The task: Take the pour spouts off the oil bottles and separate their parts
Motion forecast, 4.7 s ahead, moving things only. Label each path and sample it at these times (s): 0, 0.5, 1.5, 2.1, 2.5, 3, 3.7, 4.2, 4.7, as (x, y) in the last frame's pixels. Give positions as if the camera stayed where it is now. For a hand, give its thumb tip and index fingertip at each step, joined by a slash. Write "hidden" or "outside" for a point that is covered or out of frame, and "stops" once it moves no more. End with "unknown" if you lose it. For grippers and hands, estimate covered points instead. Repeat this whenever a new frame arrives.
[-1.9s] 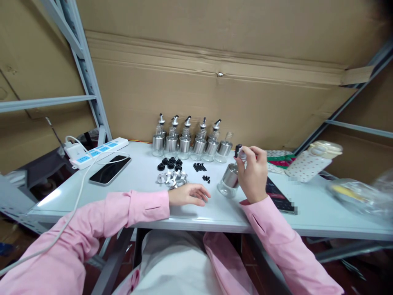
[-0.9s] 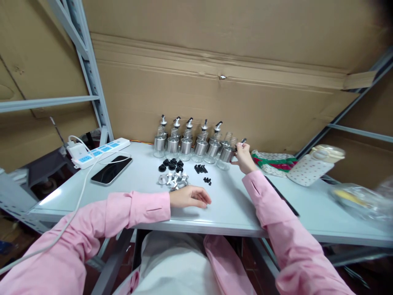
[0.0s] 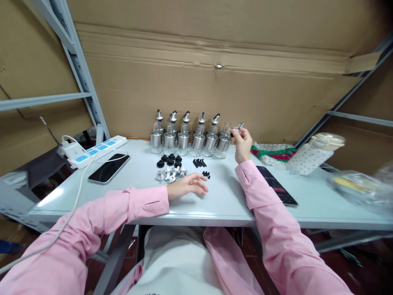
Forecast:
steel pour spout: (239, 128) (191, 164) (194, 178) (194, 182) stops
black spout flip cap: (242, 124) (188, 159) (195, 168) (209, 146) (211, 159) (209, 163) (209, 163) (206, 164) (205, 164)
black spout stopper: (220, 151) (193, 173) hidden hidden hidden hidden hidden hidden hidden
left hand: (206, 192)/(206, 181) (204, 179)/(205, 184) (207, 187)/(190, 193) (210, 192)/(195, 196) (212, 195)/(196, 195) (212, 194)/(196, 195) (212, 195)/(197, 196) stops
right hand: (233, 129)/(233, 129) (190, 171)/(187, 170) (190, 182)/(195, 171) (211, 143)/(212, 150) (214, 161)/(208, 160) (213, 161)/(204, 154) (213, 161)/(207, 162) (209, 163)/(204, 163) (206, 162)/(196, 164)

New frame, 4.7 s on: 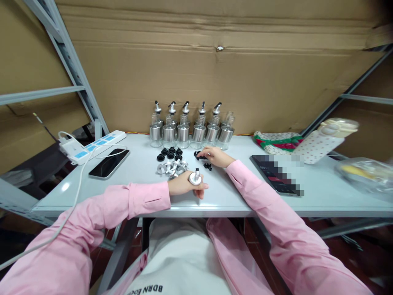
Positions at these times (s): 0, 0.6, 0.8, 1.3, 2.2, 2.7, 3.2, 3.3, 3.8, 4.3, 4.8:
small black spout tip: (197, 170) (195, 166) (193, 161) (193, 161) (202, 154) (207, 160) (210, 160) (209, 160) (207, 162) stops
left hand: (212, 189)/(200, 191) (211, 184)/(198, 189) (208, 179)/(191, 188) (208, 182)/(195, 194) (208, 183)/(200, 194) (209, 185)/(198, 195) stops
right hand: (207, 155)/(197, 157) (203, 152)/(199, 154) (197, 153)/(192, 156) (194, 161)/(191, 165) (202, 155)/(203, 158) (209, 162)/(209, 163) (212, 160)/(210, 162) (211, 160)/(209, 162) (210, 163)/(207, 164) (213, 172)/(204, 165) (206, 165)/(207, 166)

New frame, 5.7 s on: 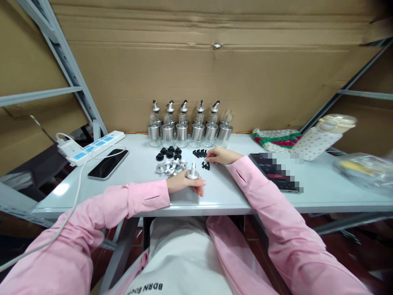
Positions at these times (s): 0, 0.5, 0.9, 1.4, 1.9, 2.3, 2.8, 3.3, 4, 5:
steel pour spout: (193, 173) (193, 173) (193, 173) (193, 173) (193, 173) (193, 174) (193, 174) (193, 174) (187, 168) (195, 141)
left hand: (209, 184)/(199, 194) (209, 185)/(199, 194) (209, 185)/(199, 194) (209, 185)/(199, 194) (210, 185)/(199, 194) (210, 186)/(199, 194) (210, 185)/(199, 194) (210, 186)/(200, 195) (200, 180)/(177, 180) (175, 136)/(175, 152)
right hand: (206, 160)/(208, 162) (207, 161)/(208, 163) (206, 160)/(205, 163) (208, 171)/(200, 164) (203, 172)/(200, 165) (200, 171)/(200, 168) (205, 171)/(204, 168) (210, 172)/(204, 165) (189, 163)/(187, 166) (200, 135)/(200, 150)

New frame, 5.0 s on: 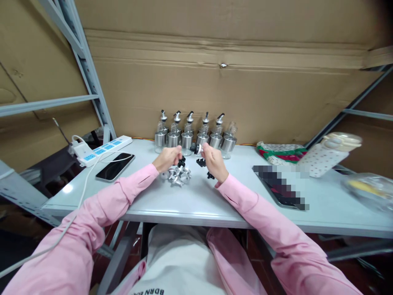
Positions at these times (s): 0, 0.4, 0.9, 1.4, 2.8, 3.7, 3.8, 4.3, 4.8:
steel pour spout: (199, 150) (195, 156) (191, 159) (195, 162) (183, 172) (186, 180) (186, 180) stops
black spout stopper: (193, 148) (191, 156) (187, 158) (174, 153) (179, 162) (182, 158) stops
left hand: (180, 145)/(179, 159) (186, 151)/(185, 168) (189, 157)/(180, 165) (170, 152)/(167, 153) (178, 190)/(185, 161) (181, 191)/(187, 169) (181, 190)/(187, 169) (181, 186)/(186, 171) (181, 187)/(186, 172)
right hand: (204, 145)/(204, 159) (192, 161)/(198, 160) (190, 166)/(195, 162) (202, 164)/(200, 169) (185, 170)/(181, 170) (192, 185)/(183, 171) (190, 186)/(183, 172) (187, 185)/(185, 172) (186, 186)/(185, 173)

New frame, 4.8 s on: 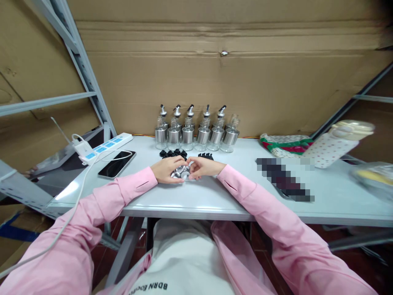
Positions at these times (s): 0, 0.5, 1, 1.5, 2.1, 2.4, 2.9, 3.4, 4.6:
left hand: (184, 182)/(188, 167) (185, 182)/(189, 166) (185, 182)/(188, 167) (185, 180)/(188, 167) (185, 178)/(188, 167) (184, 177)/(188, 167) (185, 178)/(188, 167) (185, 177)/(188, 168) (209, 228)/(229, 213)
right hand: (189, 181)/(187, 168) (199, 177)/(196, 169) (195, 179)/(191, 177) (195, 170)/(191, 169) (216, 168)/(210, 164) (218, 176)/(209, 167) (217, 177)/(211, 170) (210, 177)/(208, 169) (228, 105)/(223, 102)

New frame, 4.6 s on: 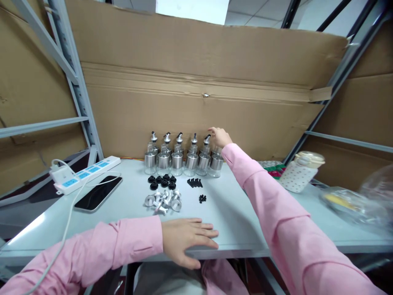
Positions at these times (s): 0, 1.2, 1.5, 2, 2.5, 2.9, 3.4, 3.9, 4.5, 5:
glass oil bottle with steel sleeve: (206, 154) (220, 127) (216, 183) (196, 221) (196, 223) (195, 223) (196, 223) (199, 221) (196, 225) (211, 173)
steel pour spout with black cap: (207, 140) (236, 99) (227, 140) (203, 191) (203, 196) (201, 195) (208, 193) (230, 207) (210, 215) (242, 159)
left hand: (199, 273)/(220, 250) (206, 270)/(218, 237) (202, 241)/(204, 196) (202, 251)/(205, 227) (202, 253)/(208, 230) (202, 255)/(208, 231) (202, 256)/(204, 234) (201, 257)/(205, 234) (202, 255)/(206, 231) (202, 236)/(206, 211)
right hand: (212, 135)/(208, 132) (249, 83)/(233, 90) (237, 117)/(232, 126) (212, 169)/(208, 174) (201, 201)/(195, 190) (198, 198)/(197, 189) (212, 191)/(205, 188) (230, 199)/(231, 204) (203, 207)/(202, 202) (232, 147)/(237, 141)

